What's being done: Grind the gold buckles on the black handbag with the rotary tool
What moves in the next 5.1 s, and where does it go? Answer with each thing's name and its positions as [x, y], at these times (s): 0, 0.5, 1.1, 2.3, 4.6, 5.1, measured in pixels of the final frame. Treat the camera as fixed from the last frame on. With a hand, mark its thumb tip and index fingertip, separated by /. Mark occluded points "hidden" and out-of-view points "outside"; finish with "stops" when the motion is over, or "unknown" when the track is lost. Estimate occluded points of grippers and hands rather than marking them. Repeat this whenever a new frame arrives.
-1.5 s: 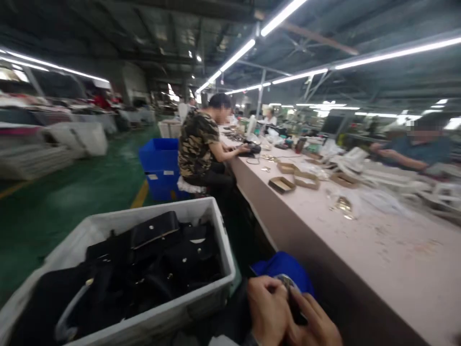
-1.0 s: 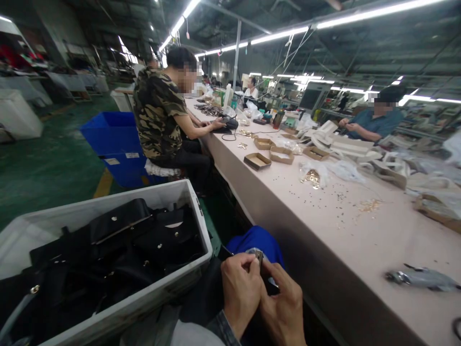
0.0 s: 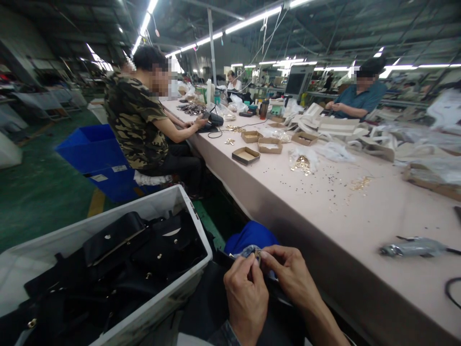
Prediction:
black handbag with gold buckles: [223, 306] [222, 314] [221, 313] [220, 312] hidden [205, 321]
left hand: [255, 260]/[262, 257] [254, 278]/[258, 258] [253, 275]/[258, 257] [249, 273]/[259, 270] unknown
right hand: [260, 251]/[260, 265] [261, 256]/[258, 256] [260, 255]/[256, 255] [255, 266]/[253, 252] unknown

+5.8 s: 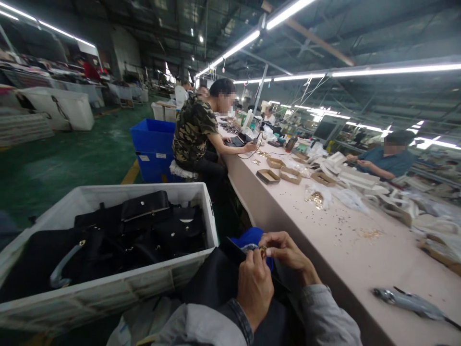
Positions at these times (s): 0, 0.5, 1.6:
black handbag with gold buckles: [229, 286] [229, 278] [239, 271]
left hand: [257, 259]/[264, 254] [252, 258]/[261, 253] [256, 241]/[263, 246]
right hand: [265, 252]/[260, 248] [262, 249]/[257, 245] [259, 234]/[256, 234]

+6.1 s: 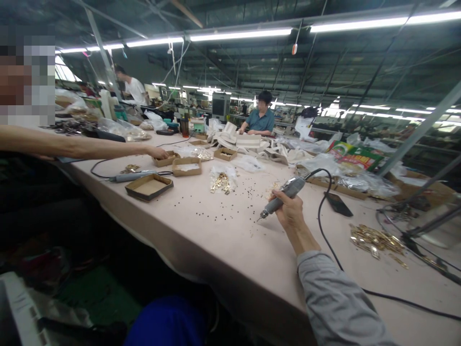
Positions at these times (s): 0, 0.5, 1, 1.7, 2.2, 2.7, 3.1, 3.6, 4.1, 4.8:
grey corded rotary tool: [283, 197] hidden hidden outside outside outside outside outside outside hidden

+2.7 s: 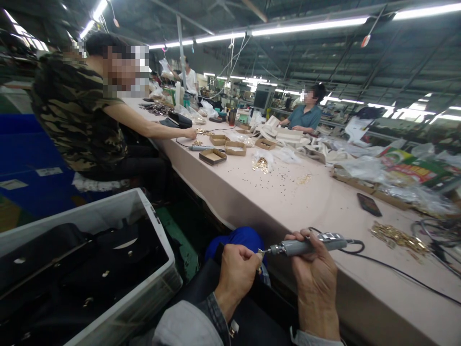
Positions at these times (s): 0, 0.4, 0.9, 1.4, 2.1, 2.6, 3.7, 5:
black handbag with gold buckles: [249, 308] [249, 308] [248, 311] [249, 317] [248, 318] [249, 316] stops
grey corded rotary tool: [308, 246] [309, 246] [310, 246] [321, 247] [326, 251] [324, 251] [328, 256] [331, 257]
right hand: [309, 235]/[314, 235] [312, 235]/[315, 235] [312, 236]/[315, 236] [310, 235]/[320, 236] [302, 236]/[315, 239] [295, 235]/[305, 238] [294, 241]/[306, 243] [298, 242]/[310, 246]

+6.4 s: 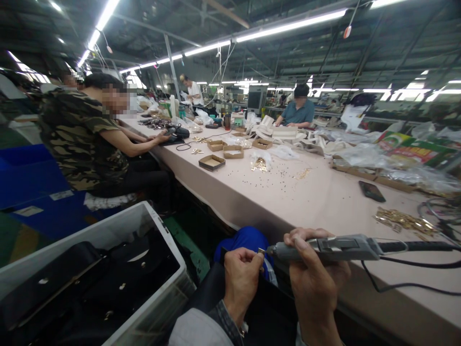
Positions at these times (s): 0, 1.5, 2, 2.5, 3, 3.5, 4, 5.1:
black handbag with gold buckles: [252, 308] [253, 307] [254, 309] [256, 311] [256, 308] [254, 308] [253, 312] [258, 317]
grey corded rotary tool: [326, 249] [326, 249] [324, 249] [310, 244] [303, 239] [313, 252] [295, 238] [301, 249]
left hand: [262, 252]/[262, 264] [262, 254]/[262, 266] [263, 255]/[262, 267] [265, 261]/[265, 265] [264, 258]/[262, 262] [263, 259]/[260, 263] [268, 265]/[265, 267] [275, 278]/[273, 270]
right hand: [299, 238]/[309, 242] [301, 235]/[312, 240] [295, 235]/[305, 239] [279, 243]/[296, 236] [273, 244]/[289, 234] [282, 244]/[300, 242] [278, 258]/[282, 243] [280, 271]/[286, 251]

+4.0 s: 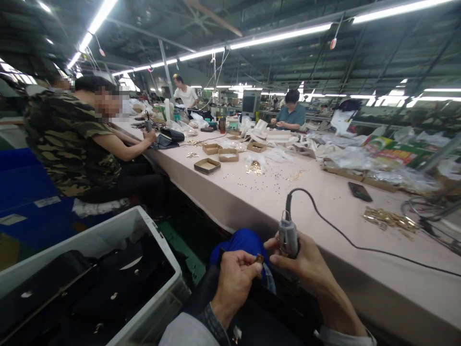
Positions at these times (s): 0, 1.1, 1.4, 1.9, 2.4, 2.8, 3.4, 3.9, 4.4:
black handbag with gold buckles: [249, 312] [253, 317] [253, 320] [251, 323] [250, 324] [249, 323] [253, 319] [250, 319] [249, 320]
grey corded rotary tool: [288, 238] [294, 248] [294, 248] [293, 249] [294, 250] [293, 249] [347, 260] [326, 255] [321, 254]
left hand: [263, 265]/[260, 268] [270, 278]/[268, 270] [267, 278]/[270, 271] [263, 275]/[272, 287] [264, 274]/[270, 286] [265, 276]/[270, 283] [262, 275]/[263, 279] stops
right hand: [272, 258]/[276, 243] [275, 271]/[281, 251] [275, 270]/[280, 251] [275, 271]/[280, 252] [276, 274]/[281, 252] [277, 271]/[281, 251] [311, 250]/[332, 246] [294, 246]/[315, 244] [288, 245]/[307, 243]

